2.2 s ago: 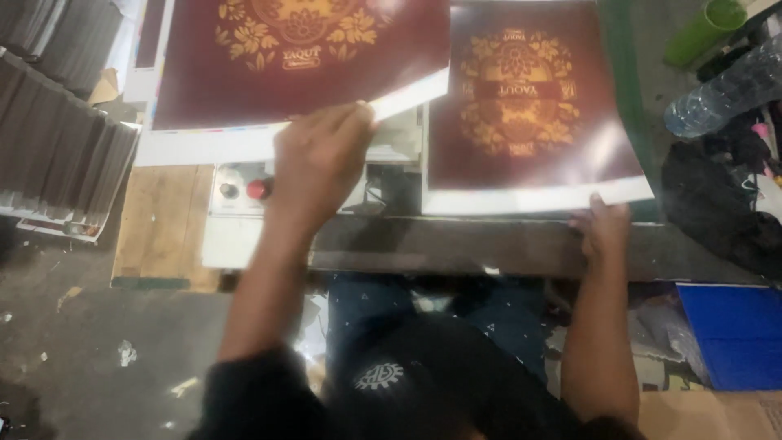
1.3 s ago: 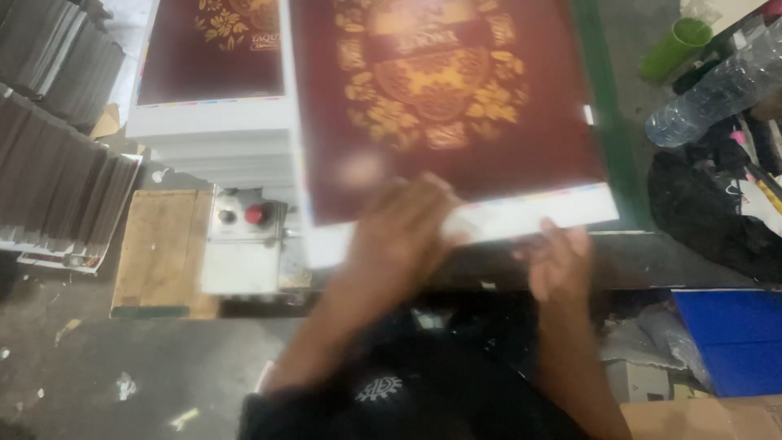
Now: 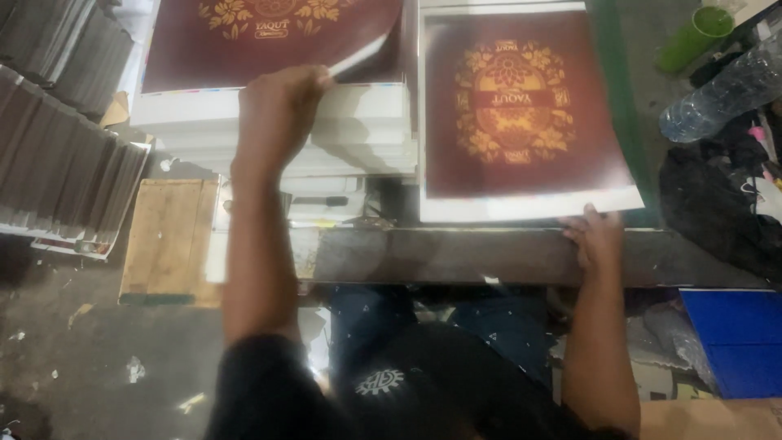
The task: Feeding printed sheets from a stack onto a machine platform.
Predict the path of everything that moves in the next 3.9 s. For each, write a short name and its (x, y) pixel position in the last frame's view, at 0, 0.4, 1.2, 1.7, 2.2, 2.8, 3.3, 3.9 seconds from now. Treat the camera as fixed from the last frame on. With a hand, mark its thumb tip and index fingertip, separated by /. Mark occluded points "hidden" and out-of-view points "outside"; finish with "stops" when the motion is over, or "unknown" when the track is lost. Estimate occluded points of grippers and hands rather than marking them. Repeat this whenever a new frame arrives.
maroon and gold printed sheet: (516, 105) (513, 67) (513, 67) (513, 67) hidden hidden hidden hidden
maroon and gold printed sheet: (271, 24) (304, 35) (491, 82) (540, 151) (517, 114) (515, 55) (515, 55) hidden
maroon and gold printed sheet: hidden (158, 53) (158, 53) (275, 36) (264, 37) (252, 10) (392, 45) (525, 106)
left hand: (324, 77)/(327, 73) (381, 98)/(368, 111) (357, 116)/(346, 93) (334, 111)/(318, 105) (308, 62)/(309, 73) (273, 35)/(267, 55) (484, 210)/(479, 195) (361, 127)/(328, 80)
right hand: (589, 205)/(591, 197) (537, 225)/(537, 208) (595, 243)/(605, 220) (625, 282)/(637, 262) (593, 211)/(600, 201) (562, 227)/(569, 212) (501, 212)/(486, 189) (601, 254)/(610, 235)

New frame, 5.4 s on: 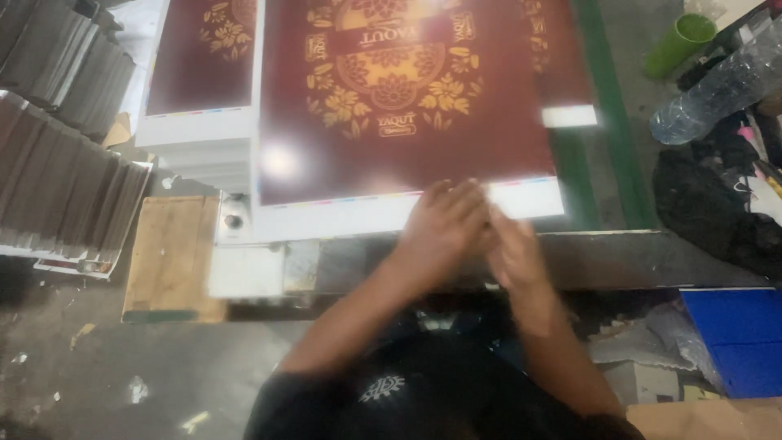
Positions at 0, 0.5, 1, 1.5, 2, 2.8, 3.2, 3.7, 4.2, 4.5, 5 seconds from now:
maroon and gold printed sheet: (397, 55) (489, 95) (513, 150) (502, 97) (516, 65) (516, 65) (516, 65) hidden hidden hidden hidden
maroon and gold printed sheet: (202, 46) (202, 46) (202, 46) (264, 52) (317, 56) (484, 103) (507, 156) (502, 100) (500, 58) (500, 58) hidden
maroon and gold printed sheet: hidden hidden hidden hidden (168, 69) (168, 69) (261, 59) (260, 50) (251, 45) (305, 59) (449, 86)
left hand: (482, 232)/(479, 210) (349, 142)/(323, 104) (345, 135)/(323, 104) (327, 116)/(321, 115) (398, 125)/(397, 126) (349, 129)/(327, 100) (335, 137)/(304, 107) (309, 101)/(313, 97) (302, 86)/(285, 89) (346, 106)/(347, 128) (442, 216)/(427, 184)
right hand: (495, 216)/(472, 200) (586, 242)/(597, 218) (605, 255)/(613, 238) (580, 180)/(577, 177) (506, 213)/(503, 196) (592, 247)/(605, 225) (611, 265)/(618, 245) (581, 180)/(579, 177) (550, 229)/(556, 216) (510, 224)/(505, 206) (558, 220)/(569, 204)

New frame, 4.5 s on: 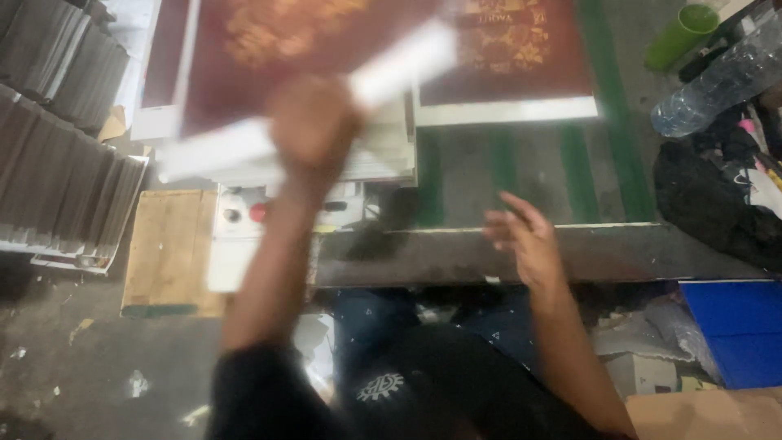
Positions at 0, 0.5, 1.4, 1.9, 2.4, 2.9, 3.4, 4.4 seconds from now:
maroon and gold printed sheet: (305, 43) (455, 67) (506, 96) (497, 52) hidden hidden hidden hidden
maroon and gold printed sheet: (161, 55) (161, 55) (269, 47) (228, 44) (408, 51) (522, 111) (508, 120) hidden
maroon and gold printed sheet: hidden hidden hidden (343, 62) (343, 62) (343, 62) (275, 70) (413, 54)
left hand: (347, 94)/(347, 116) (444, 205)/(429, 173) (327, 117)/(320, 127) (277, 73)/(285, 81) (495, 236)/(481, 196) (339, 162)/(342, 120) (329, 155)/(337, 136) (487, 231)/(486, 193)
right hand: (510, 215)/(505, 197) (558, 211)/(570, 195) (579, 183)/(586, 177) (537, 203)/(545, 187) (523, 196)/(523, 179) (612, 256)/(619, 239) (589, 221)/(598, 207) (533, 204)/(535, 185)

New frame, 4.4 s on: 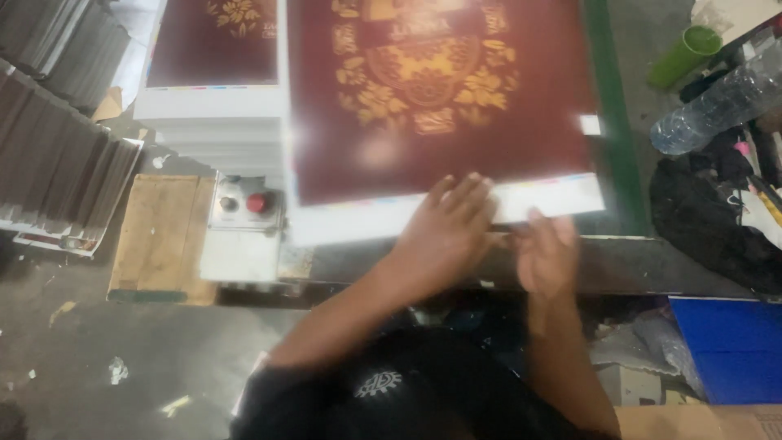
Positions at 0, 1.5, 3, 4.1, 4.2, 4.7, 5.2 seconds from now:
maroon and gold printed sheet: (425, 55) (511, 99) (505, 25) hidden hidden hidden hidden
maroon and gold printed sheet: (220, 34) (273, 14) (520, 152) (557, 77) (557, 77) hidden hidden
maroon and gold printed sheet: hidden (372, 51) (276, 36) (368, 64) (392, 65) (476, 93) (530, 149)
maroon and gold printed sheet: hidden hidden hidden (193, 45) (193, 45) (193, 45) (276, 35)
left hand: (489, 236)/(490, 198) (310, 62)/(313, 69) (333, 113)/(327, 90) (458, 216)/(463, 202) (488, 234)/(488, 216) (375, 124)/(378, 113) (342, 106)/(330, 94)
right hand: (534, 212)/(537, 193) (580, 207)/(581, 200) (611, 287)/(619, 269) (514, 226)/(510, 207) (508, 234)/(501, 211) (581, 246)/(586, 230) (610, 288)/(623, 267)

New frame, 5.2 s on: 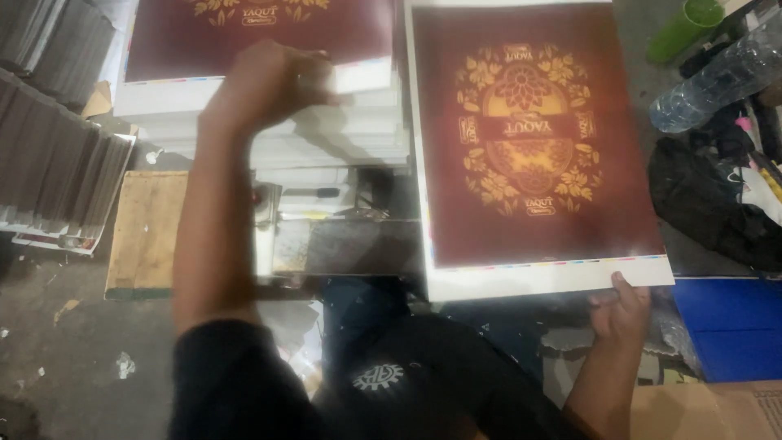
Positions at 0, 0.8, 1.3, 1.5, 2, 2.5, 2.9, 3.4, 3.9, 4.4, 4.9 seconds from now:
maroon and gold printed sheet: (530, 134) (512, 81) (572, 52) hidden hidden hidden hidden hidden hidden hidden hidden
maroon and gold printed sheet: (259, 24) (295, 50) (406, 56) (434, 61) (533, 107) (527, 144) (508, 103) (513, 38) (513, 38) hidden hidden
maroon and gold printed sheet: hidden (194, 27) (194, 27) (194, 27) (194, 27) (194, 27) (262, 25) (233, 10) outside (477, 34) (548, 114)
left hand: (334, 96)/(321, 84) (393, 137)/(386, 138) (490, 242)/(492, 219) (464, 229)/(460, 195) (335, 118)/(313, 66) (321, 101)/(308, 64) (325, 107)/(305, 90) (278, 30)/(278, 45) outside/(231, 6) (478, 215)/(474, 185) (356, 129)/(329, 89)
right hand: (614, 273)/(627, 252) (588, 175)/(587, 172) (509, 228)/(496, 207) (542, 217)/(539, 204) (624, 261)/(635, 239) (612, 263)/(621, 249) (591, 194)/(597, 187) (559, 214)/(569, 200) (540, 215)/(540, 199) (525, 198)/(517, 189) (609, 240)/(616, 229)

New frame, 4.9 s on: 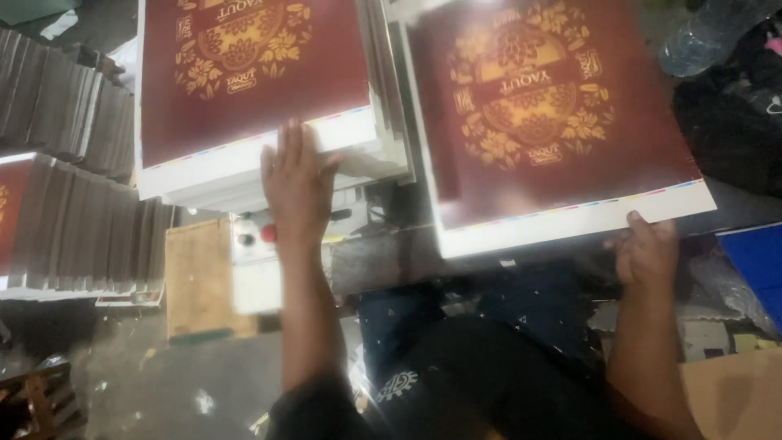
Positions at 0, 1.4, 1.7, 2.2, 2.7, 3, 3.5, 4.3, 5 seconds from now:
maroon and gold printed sheet: (532, 98) (482, 6) (482, 6) hidden hidden hidden hidden hidden hidden
maroon and gold printed sheet: (250, 43) (285, 65) (308, 65) (474, 64) (490, 72) (480, 40) (508, 7) hidden hidden
maroon and gold printed sheet: hidden hidden (134, 87) (134, 87) (227, 65) (219, 58) (337, 73) (502, 110) (471, 77)
maroon and gold printed sheet: hidden hidden hidden hidden hidden hidden (163, 73) (163, 73) (215, 71)
left hand: (340, 157)/(307, 127) (367, 215)/(361, 206) (435, 226)/(432, 199) (333, 167)/(307, 138) (327, 156)/(304, 145) (300, 148)/(301, 140) (474, 222)/(473, 199) (339, 150)/(299, 119) (268, 113)/(272, 117)
right hand: (632, 211)/(638, 198) (427, 266)/(402, 254) (448, 206)/(428, 195) (591, 193)/(598, 182) (588, 154)/(591, 144) (571, 110)/(569, 114) (488, 206)/(474, 183) (637, 208)/(648, 187) (593, 152)/(596, 145)

